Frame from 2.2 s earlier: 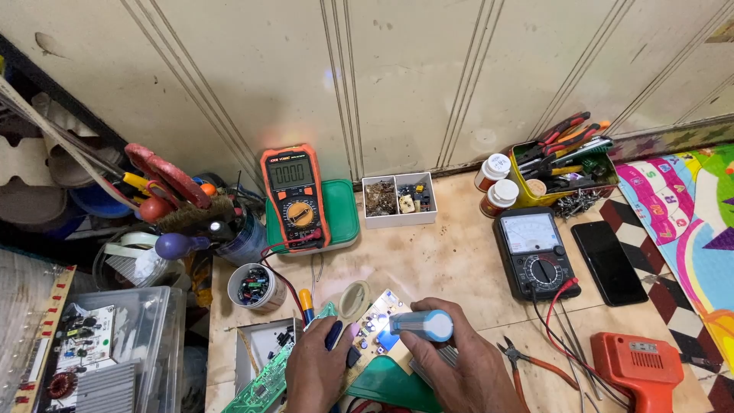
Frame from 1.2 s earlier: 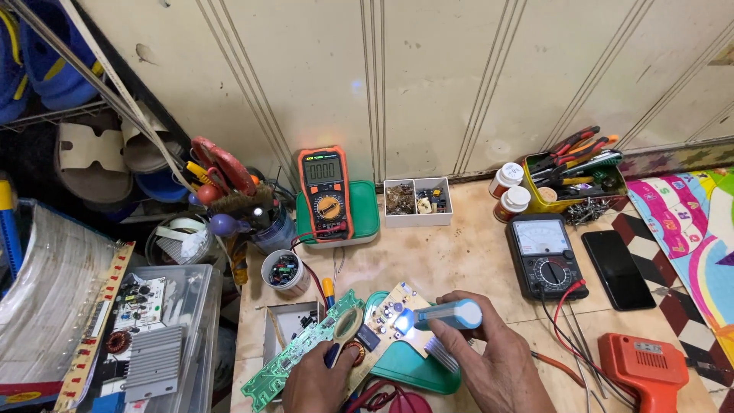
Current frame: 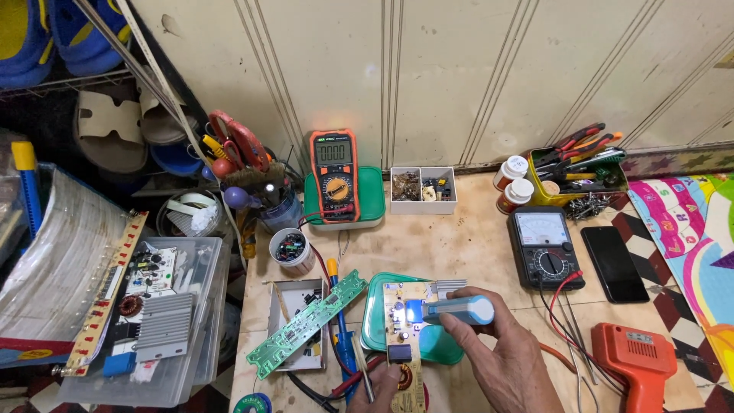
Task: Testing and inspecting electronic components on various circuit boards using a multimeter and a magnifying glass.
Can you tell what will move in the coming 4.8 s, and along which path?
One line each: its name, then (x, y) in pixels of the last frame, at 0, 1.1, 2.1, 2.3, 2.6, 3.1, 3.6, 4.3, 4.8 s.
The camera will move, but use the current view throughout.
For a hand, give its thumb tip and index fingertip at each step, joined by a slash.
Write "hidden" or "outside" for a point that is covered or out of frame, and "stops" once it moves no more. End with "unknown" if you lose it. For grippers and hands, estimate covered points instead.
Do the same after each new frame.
yellow circuit board with heatsink: (404, 338) (419, 314) (431, 331) (430, 329) (428, 331) (420, 335) (422, 316) (435, 315) (435, 315)
blue flashlight: (461, 310) (454, 327) (481, 302) (485, 301) (487, 304) (495, 313) (473, 380) outside (462, 406)
magnifying glass: (362, 369) (405, 350) (421, 259) (431, 258) (425, 253) (379, 266) (344, 328) (371, 362) (407, 333)
left hand: (396, 364)/(386, 371) (435, 355)/(434, 359) (427, 278)/(409, 266) (437, 276)/(419, 276) (425, 273)/(419, 278) (395, 284)/(395, 291) (373, 326)/(375, 333) (377, 375)/(381, 387) (415, 357)/(406, 348)
right hand: (451, 313)/(453, 300) (442, 338)/(445, 310) (468, 306)/(475, 288) (471, 303)/(478, 286) (473, 307)/(480, 292) (482, 316)/(483, 305) (453, 402)/(466, 362) outside/(459, 400) outside/(461, 387)

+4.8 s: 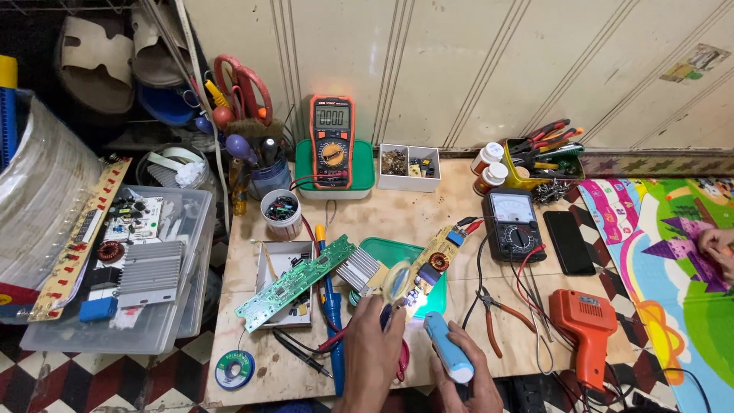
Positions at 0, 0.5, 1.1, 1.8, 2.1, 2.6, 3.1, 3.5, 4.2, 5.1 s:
blue flashlight: (448, 348) (452, 346) (453, 348) (457, 348) (456, 343) (461, 344) (466, 341) stops
magnifying glass: (396, 289) (429, 282) (432, 286) (433, 278) (398, 292) (414, 322) stops
left hand: (404, 310)/(394, 304) (412, 298)/(406, 290) (412, 299)/(417, 281) (428, 296)/(420, 286) (397, 300)/(388, 328) (402, 323)/(406, 337) (401, 320)/(404, 344) (402, 321)/(408, 339) (400, 321)/(404, 344) (401, 321)/(404, 347)
right hand: (432, 361)/(448, 332) (436, 358)/(453, 331) (437, 358)/(451, 332) (441, 357)/(456, 331) (439, 354)/(455, 328) (443, 352)/(459, 328) (455, 344)/(466, 327) stops

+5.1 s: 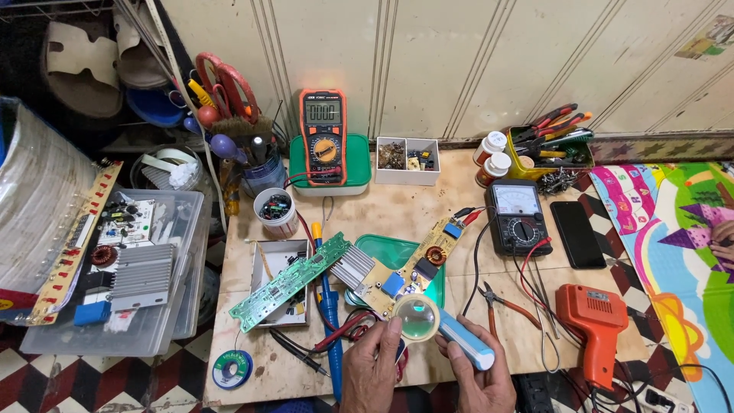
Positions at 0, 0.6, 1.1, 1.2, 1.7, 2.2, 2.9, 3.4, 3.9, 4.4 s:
left hand: (396, 321)/(400, 347) (391, 316)/(402, 314) stops

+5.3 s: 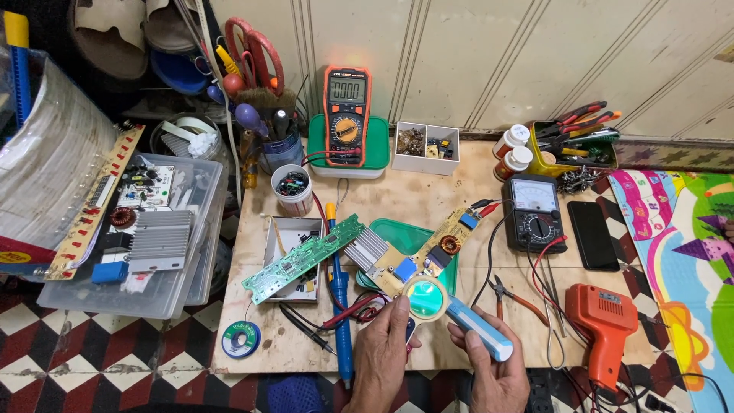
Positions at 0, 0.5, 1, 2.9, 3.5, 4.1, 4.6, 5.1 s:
blue flashlight: (481, 329) (479, 330) (480, 330) (504, 320) (507, 266) (511, 256) (545, 252) (523, 261)
magnifying glass: (422, 304) (422, 304) (423, 306) (380, 309) (484, 298) (491, 274) (518, 268) (513, 290)
left hand: (403, 299)/(415, 298) (403, 299)/(414, 299) (404, 302)/(417, 301) (377, 320)/(394, 329) (489, 307)/(484, 287) unknown
right hand: (475, 335)/(484, 318) (474, 335)/(484, 317) (475, 334)/(483, 318) (506, 300)/(494, 311) (483, 275)/(500, 289) (500, 272)/(501, 265) (530, 268)/(528, 266) (519, 277)/(526, 268)

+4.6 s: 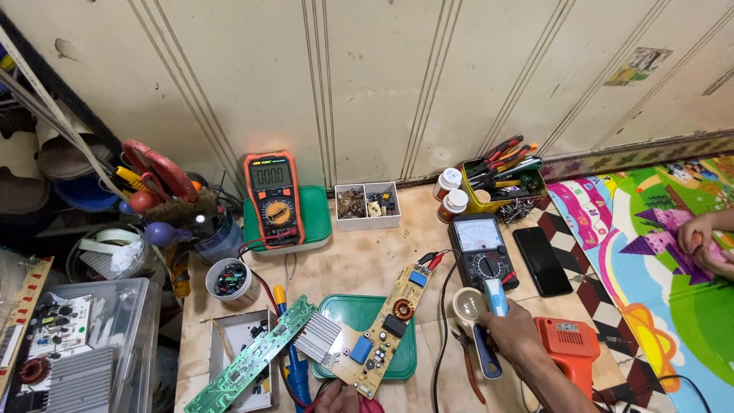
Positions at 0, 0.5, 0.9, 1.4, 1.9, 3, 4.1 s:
yellow circuit board with heatsink: (380, 338) (380, 338) (382, 339) (371, 326) (375, 358) (365, 351) (356, 315)
blue flashlight: (495, 298) (478, 311) (459, 303) (467, 293) (455, 305) (401, 304) (381, 340)
magnifying glass: (474, 319) (471, 348) (496, 371) stops
left hand: (348, 378)/(341, 380) (350, 374)/(349, 377) (359, 376)/(353, 385) (337, 349)/(347, 349) (317, 331)/(329, 324) (330, 297)/(333, 285) (348, 304)/(350, 289)
right hand: (484, 318)/(483, 314) (476, 330)/(483, 316) (458, 323)/(461, 316) (469, 313)/(475, 308) (447, 324)/(440, 315) (369, 317)/(381, 327) (371, 359)/(369, 311)

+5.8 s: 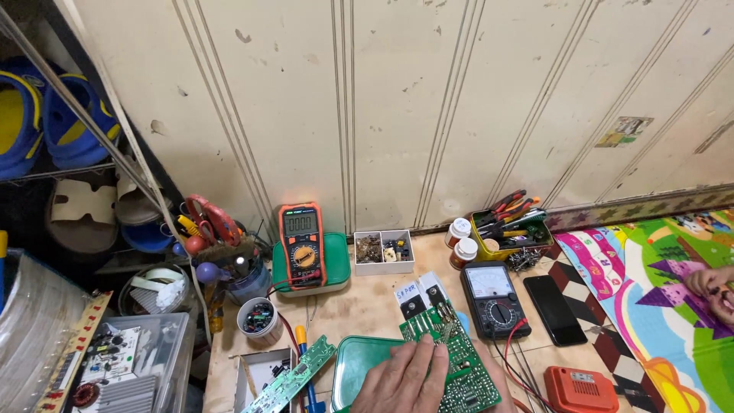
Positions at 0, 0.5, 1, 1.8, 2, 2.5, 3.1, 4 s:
yellow circuit board with heatsink: (456, 367) (463, 372) (458, 371) (417, 385) stops
left hand: (449, 385)/(445, 346) outside/(458, 356) (412, 406)/(404, 382) outside/(365, 387) outside/(366, 391) outside/(362, 396) outside/(364, 392) outside/(364, 382)

